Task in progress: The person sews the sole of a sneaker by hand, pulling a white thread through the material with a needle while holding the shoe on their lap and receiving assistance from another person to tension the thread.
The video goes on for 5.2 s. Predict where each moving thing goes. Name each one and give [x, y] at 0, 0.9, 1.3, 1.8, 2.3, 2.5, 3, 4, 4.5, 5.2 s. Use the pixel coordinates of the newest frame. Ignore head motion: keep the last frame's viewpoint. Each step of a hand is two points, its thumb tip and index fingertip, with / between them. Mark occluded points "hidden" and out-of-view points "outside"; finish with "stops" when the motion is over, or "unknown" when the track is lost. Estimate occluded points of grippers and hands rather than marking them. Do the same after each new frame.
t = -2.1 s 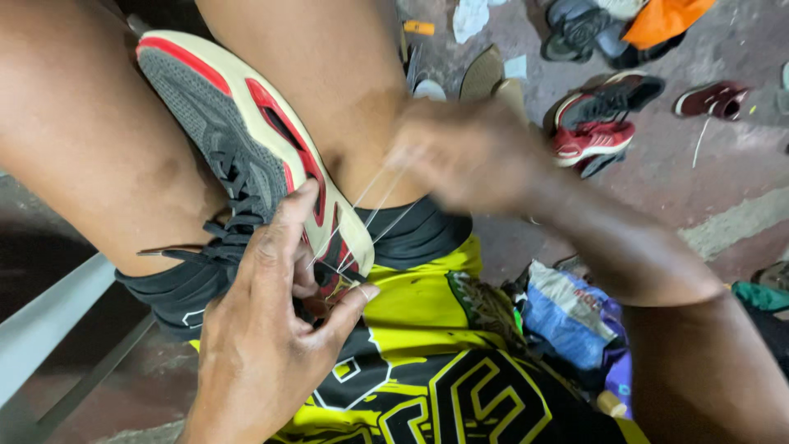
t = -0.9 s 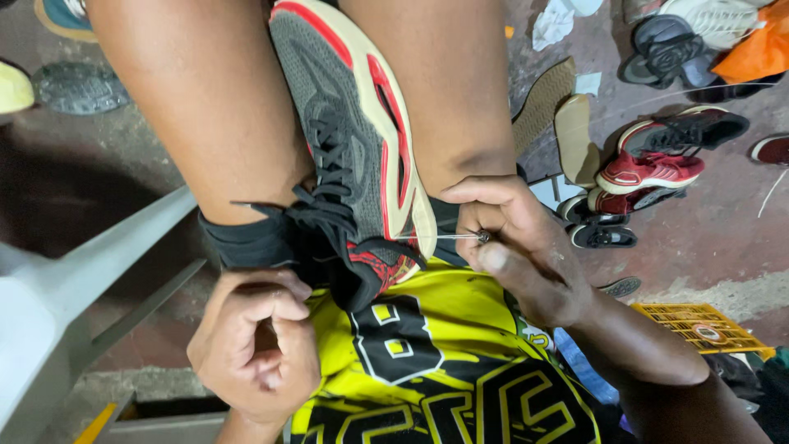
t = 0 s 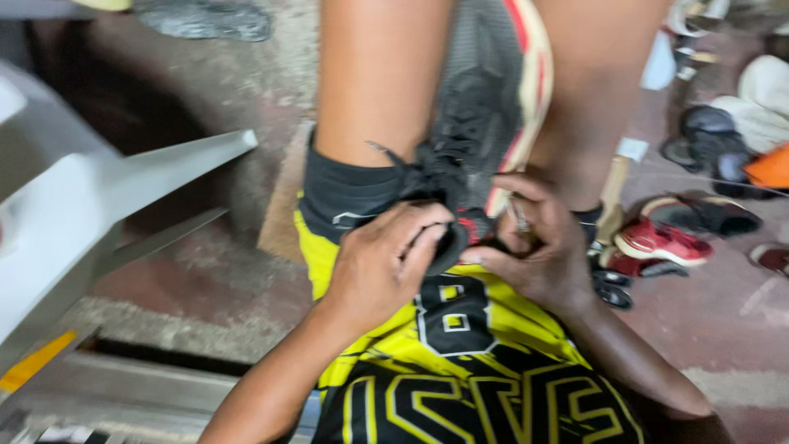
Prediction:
grey, red and cream sneaker: [481, 117] [446, 125] [446, 130] [447, 133] [448, 118] [449, 114] [449, 117] [438, 125] [444, 121] [447, 121]
sewing awl with wooden handle: [520, 222] [492, 227] [537, 241] [555, 231] [461, 232] [424, 232] [573, 192] [596, 218] [598, 219] [534, 223]
white thread: hidden [357, 220] [410, 223] [392, 212] [528, 168] [523, 172] [482, 211] [491, 214] [589, 172] [527, 195]
left hand: [440, 231]/[443, 215] [310, 217]/[301, 214] [419, 230]/[394, 234] [397, 231]/[389, 233] [414, 235]/[395, 242] [406, 240]/[386, 254] [434, 217]/[406, 220] [420, 193]/[423, 205] [436, 206]/[446, 200] [449, 209]/[456, 186]
right hand: [467, 258]/[498, 185] [438, 260]/[474, 160] [494, 269]/[509, 187] [516, 232]/[526, 237] [424, 225]/[442, 230] [407, 213]/[431, 220] [545, 189]/[541, 216] [573, 213]/[568, 230] [573, 217]/[570, 230] [590, 210]/[557, 195]

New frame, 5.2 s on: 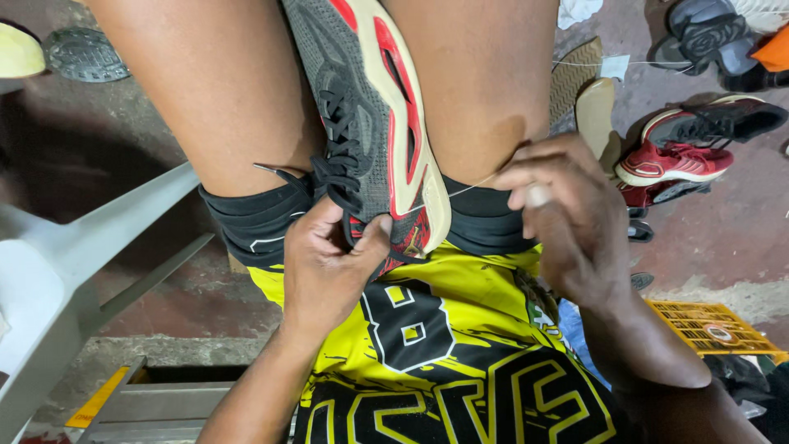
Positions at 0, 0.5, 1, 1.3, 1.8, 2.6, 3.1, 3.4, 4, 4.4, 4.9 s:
grey, red and cream sneaker: [367, 123] [367, 126] [363, 121] [355, 117] [342, 116] [343, 120] [346, 124] [346, 123] [347, 121] [369, 141] [363, 136]
sewing awl with wooden handle: [473, 222] [432, 231] [423, 218] [415, 216] [420, 214] [427, 211] [428, 212] [431, 213] [436, 214] [440, 215] [439, 207]
white thread: [469, 187] [481, 176] [483, 167] [466, 168] [446, 166] [449, 166] [466, 165] [455, 166] [458, 166] [329, 245] [249, 230]
left hand: [386, 219]/[389, 194] [389, 223]/[388, 201] [399, 222]/[388, 216] [404, 226]/[374, 235] [409, 234]/[371, 245] [404, 230]/[378, 237] [401, 229]/[374, 239] [399, 227]/[373, 236] [403, 230]/[371, 233] [286, 275]/[299, 278] [321, 283]/[307, 261]
right hand: [545, 190]/[506, 179] [444, 235]/[419, 208] [470, 250]/[432, 209] [469, 268]/[436, 212] [461, 244]/[433, 221] [450, 211]/[432, 211] [450, 215]/[432, 218] [442, 229]/[444, 221] [444, 233]/[435, 213] [459, 222]/[449, 212] [450, 212]/[436, 202]

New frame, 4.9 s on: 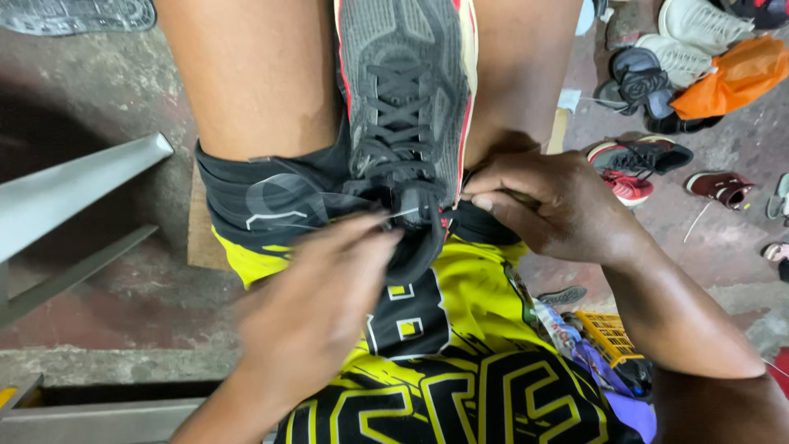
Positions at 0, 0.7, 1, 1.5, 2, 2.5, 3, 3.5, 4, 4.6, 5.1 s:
grey, red and cream sneaker: [404, 117] [408, 113] [401, 110] [400, 115] [395, 108] [388, 109] [408, 99] [398, 96] [395, 94] [419, 96] [422, 79]
sewing awl with wooden handle: [475, 197] [476, 191] [464, 199] [453, 201] hidden hidden hidden [515, 228] [477, 208] [521, 226] [536, 216]
white thread: [296, 197] [396, 236] [390, 199] [528, 160] [527, 153] [535, 157] [473, 193] [505, 175] [507, 169] [465, 209] [509, 185]
left hand: [366, 263]/[361, 236] [356, 258]/[369, 265] [396, 198]/[394, 203] [395, 218]/[377, 228] [392, 218]/[384, 224] [400, 224]/[399, 220] [383, 213]/[376, 193] [448, 217]/[460, 192] [447, 218]/[453, 191] [444, 224]/[451, 171] [470, 183]/[477, 169]
right hand: [485, 204]/[473, 191] [490, 194]/[479, 188] [482, 201]/[461, 193] [488, 216]/[463, 194] [482, 220]/[474, 204] [452, 222]/[489, 213] [490, 206]/[498, 193] [484, 205]/[463, 251] [515, 215]/[489, 193] [550, 234]/[532, 240] [497, 262]/[476, 254]

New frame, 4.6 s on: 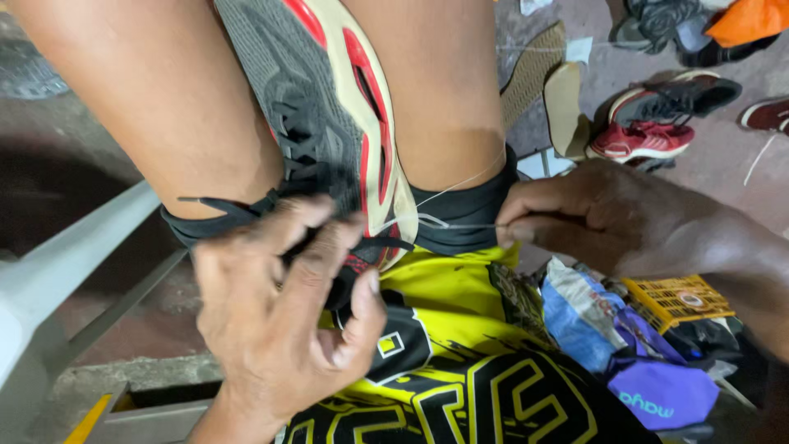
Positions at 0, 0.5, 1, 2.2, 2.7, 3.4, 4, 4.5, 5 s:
grey, red and cream sneaker: [327, 130] [328, 110] [323, 112] [330, 128] [334, 144] [338, 139] [340, 137] [351, 141] [346, 134]
sewing awl with wooden handle: [487, 227] [494, 218] [502, 208] hidden [494, 212] [423, 226] [466, 240] [455, 233] [439, 208]
white thread: [425, 218] [449, 197] [422, 247] [441, 204] [441, 222] [280, 268] [246, 264] [320, 258] [484, 158]
left hand: [371, 258]/[355, 211] [388, 212]/[391, 198] [411, 259]/[410, 166] [445, 280]/[361, 135] [287, 285]/[304, 274] [195, 298]/[201, 340] [344, 261]/[330, 261] [300, 272]/[288, 305] [339, 250]/[322, 254]
right hand: [515, 234]/[504, 238] [459, 273]/[438, 267] [457, 242]/[460, 235] [541, 183]/[527, 149] [495, 225]/[469, 173] [373, 266]/[387, 190] [437, 270]/[433, 157] [434, 244]/[442, 239] [412, 217]/[412, 231]

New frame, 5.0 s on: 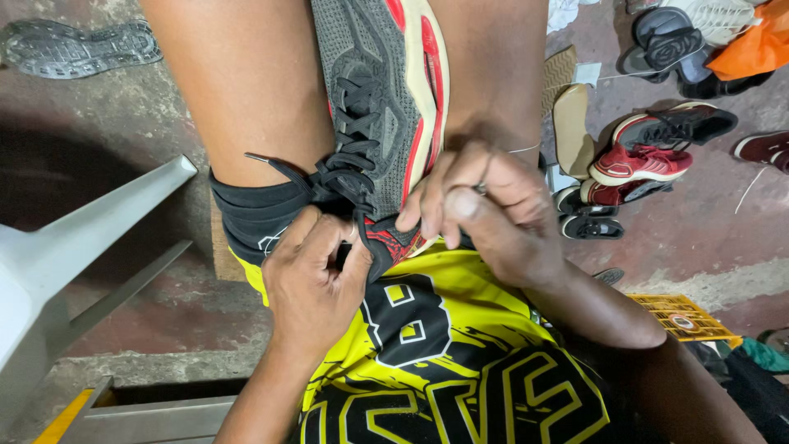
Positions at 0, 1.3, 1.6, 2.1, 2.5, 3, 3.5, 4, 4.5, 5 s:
grey, red and cream sneaker: [382, 123] [373, 118] [380, 113] [374, 113] [372, 106] [374, 107] [366, 104] [364, 99] [362, 98] [369, 103]
sewing awl with wooden handle: [481, 190] [511, 145] [491, 220] [444, 207] [436, 194] [437, 193] [439, 192] [440, 190] [433, 196] hidden
white thread: [520, 150] [471, 167] [510, 150] [495, 158] [501, 154] [520, 149] [514, 144] hidden hidden hidden
left hand: [365, 234]/[349, 235] [376, 228]/[382, 227] [390, 233]/[399, 220] [392, 234]/[400, 215] [369, 236]/[391, 222] [386, 220]/[382, 191] [399, 224]/[383, 206] [401, 220]/[389, 203] [395, 219]/[381, 201] [396, 222]/[376, 209]
right hand: [456, 196]/[450, 212] [527, 169]/[504, 162] [468, 215]/[449, 187] [466, 222]/[435, 189] [486, 241]/[443, 185] [472, 225]/[427, 173] [500, 225]/[437, 172] [456, 192]/[433, 185] [457, 206]/[434, 199] [440, 202]/[437, 195]

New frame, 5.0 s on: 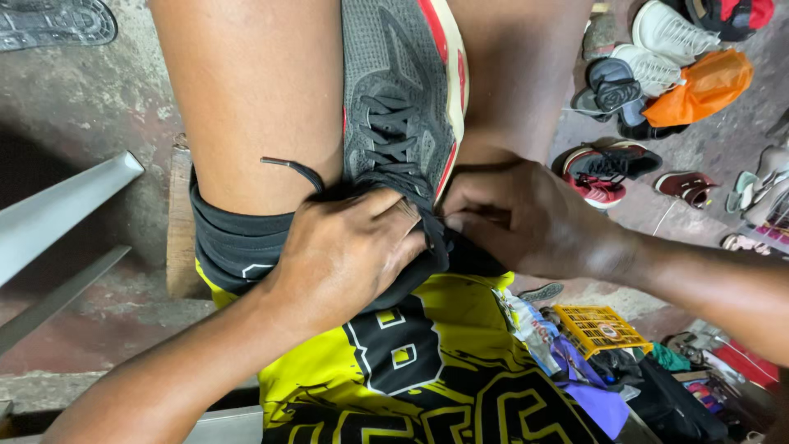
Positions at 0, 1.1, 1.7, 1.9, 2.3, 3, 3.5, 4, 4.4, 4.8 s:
grey, red and cream sneaker: [401, 117] [413, 134] [404, 129] [398, 123] [397, 129] [396, 130] [396, 129] [397, 129] [395, 124] [432, 123]
sewing awl with wooden handle: hidden [474, 226] [470, 222] [453, 220] [464, 223] [451, 218] hidden hidden hidden hidden
white thread: hidden [255, 240] [379, 254] [446, 210] [449, 214] [443, 209] [622, 106] [634, 108] [476, 208] [482, 218]
left hand: [422, 242]/[403, 228] [407, 271]/[393, 251] [363, 244]/[384, 243] [380, 235]/[387, 234] [379, 242]/[378, 245] [374, 245]/[363, 258] [375, 247]/[362, 261] [387, 242]/[372, 259] [374, 247]/[375, 225] [467, 270]/[459, 236]
right hand: [460, 223]/[457, 215] [492, 233]/[477, 228] [488, 229]/[473, 218] [502, 234]/[468, 211] [494, 240]/[478, 223] [483, 233]/[466, 218] [479, 240]/[471, 215] [453, 238]/[490, 222] [509, 212]/[557, 195] [497, 245]/[554, 222]

